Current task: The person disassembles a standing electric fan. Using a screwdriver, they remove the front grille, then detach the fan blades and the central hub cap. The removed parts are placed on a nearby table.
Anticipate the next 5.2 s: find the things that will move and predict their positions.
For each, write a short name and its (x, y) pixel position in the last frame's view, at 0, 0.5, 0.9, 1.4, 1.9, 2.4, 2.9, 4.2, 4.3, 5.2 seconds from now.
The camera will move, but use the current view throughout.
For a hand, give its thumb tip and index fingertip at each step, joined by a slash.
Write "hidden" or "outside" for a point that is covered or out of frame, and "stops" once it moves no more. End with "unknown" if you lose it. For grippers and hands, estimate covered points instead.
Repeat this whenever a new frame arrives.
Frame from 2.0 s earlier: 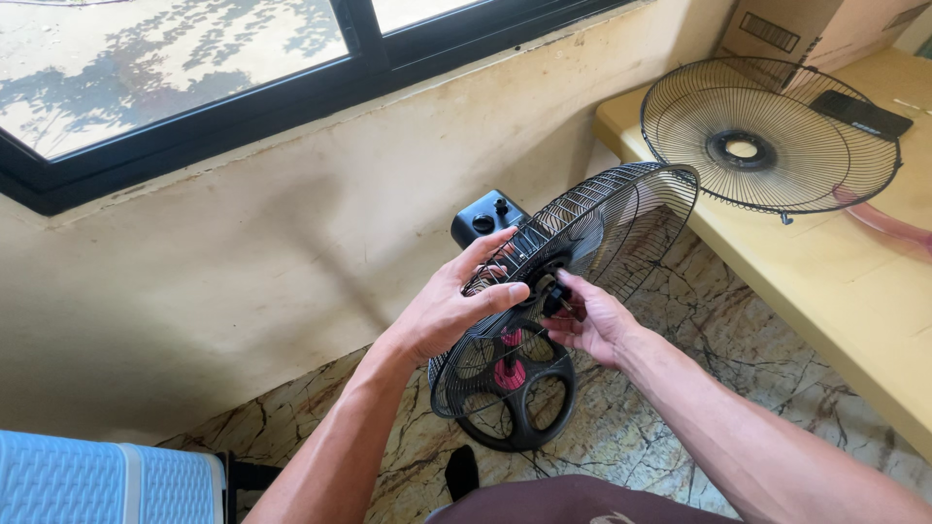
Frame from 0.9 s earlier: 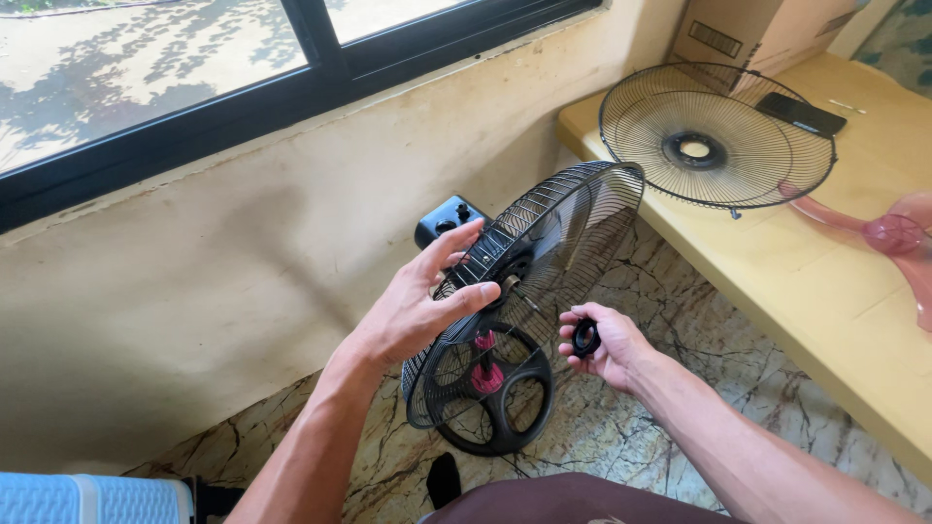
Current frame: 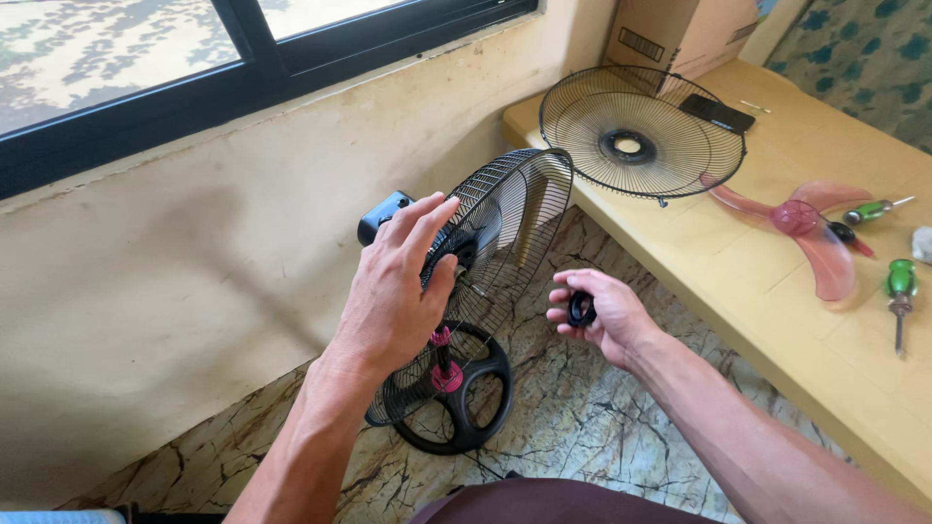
black plastic locking ring nut: (581, 309) (648, 281) (764, 261) (798, 251) (800, 199) (857, 182) (863, 170) (851, 160) (852, 159) (852, 171)
left hand: (454, 262)/(454, 200) (489, 260)/(477, 191) (605, 239)/(607, 199) (621, 288)/(604, 263) (654, 268)/(633, 244) (712, 256)/(679, 222) (728, 244)/(696, 207) (698, 195)/(656, 177) (701, 199)/(660, 181) (706, 223)/(674, 215)
right hand: (575, 276)/(562, 280) (612, 250)/(593, 252) (670, 246)/(656, 262) (681, 259)/(677, 275) (705, 235)/(692, 247) (757, 222)/(756, 231) (787, 231)/(781, 231) (793, 219)/(791, 216) (791, 216)/(789, 214) (798, 228)/(802, 222)

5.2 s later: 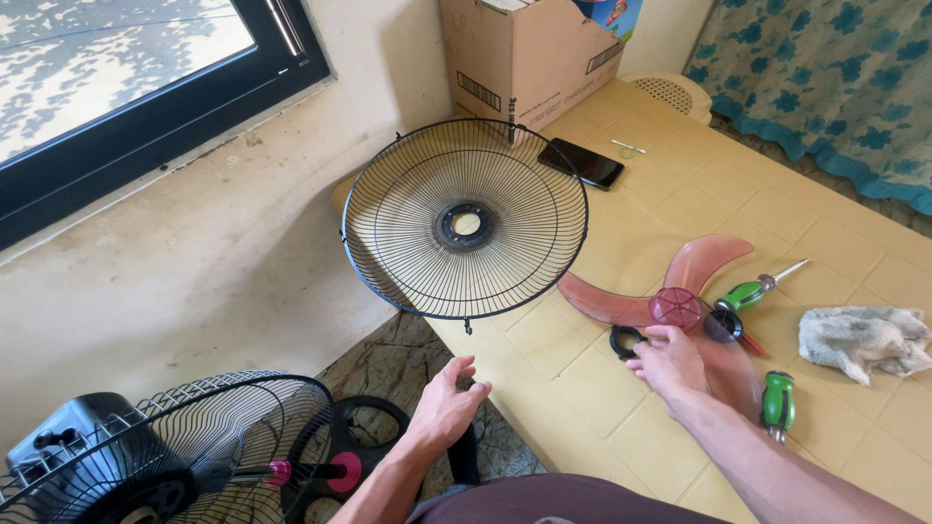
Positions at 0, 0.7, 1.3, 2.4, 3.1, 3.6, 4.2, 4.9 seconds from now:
black plastic locking ring nut: (628, 342) (606, 343) (606, 343) (606, 343) (606, 343) (606, 343) (606, 343) (603, 350)
pink three-blade fan propeller: (676, 309) (676, 309) (676, 309) (667, 304) (692, 307) (711, 309) (546, 233) (513, 225)
round black wire front grille: (466, 221) (466, 221) (477, 227) (480, 228) (482, 225) stops
left hand: (486, 384)/(467, 358) (472, 362)/(447, 331) (496, 325)/(482, 314) (458, 318)/(462, 320) (452, 312)/(457, 315) (450, 313)/(442, 306) (458, 320)/(448, 311) (461, 324)/(456, 318)
right hand: (639, 346)/(650, 331) (617, 348)/(617, 374) (643, 345)/(659, 333) (637, 316)/(692, 293) (671, 317)/(706, 314) (689, 322)/(736, 332) (537, 248)/(550, 220) (600, 375)/(606, 334)

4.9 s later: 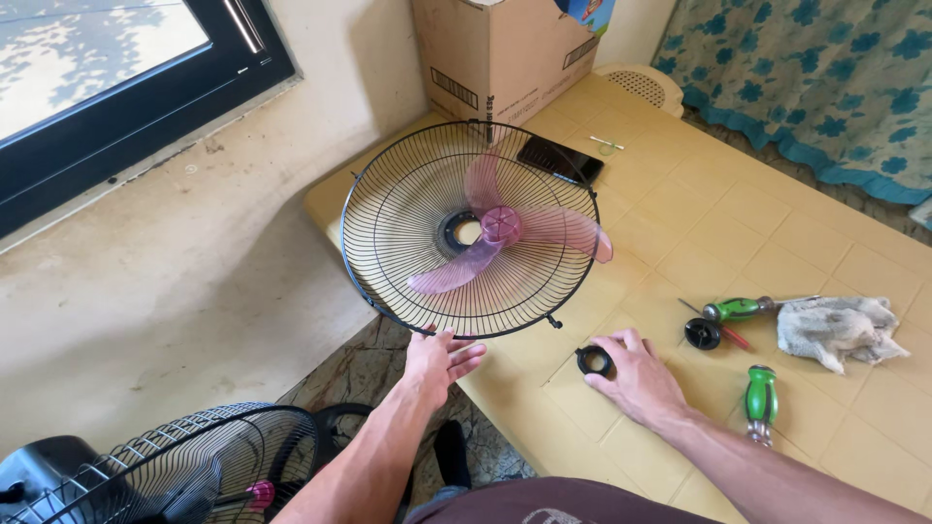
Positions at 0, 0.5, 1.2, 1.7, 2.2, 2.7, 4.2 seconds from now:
black plastic locking ring nut: (594, 361) (660, 317) (660, 316) (660, 316) (660, 316) (660, 316) hidden
left hand: (446, 333)/(439, 326) (449, 344)/(432, 341) (442, 373)/(430, 363) (413, 385)/(413, 372) (353, 444)/(355, 430) (314, 487)/(324, 471) outside
right hand: (589, 382)/(594, 338) (651, 330)/(668, 302) (622, 380)/(635, 346) (610, 354)/(628, 306) (587, 384)/(592, 333) (578, 379)/(585, 335) (260, 456)/(287, 415)

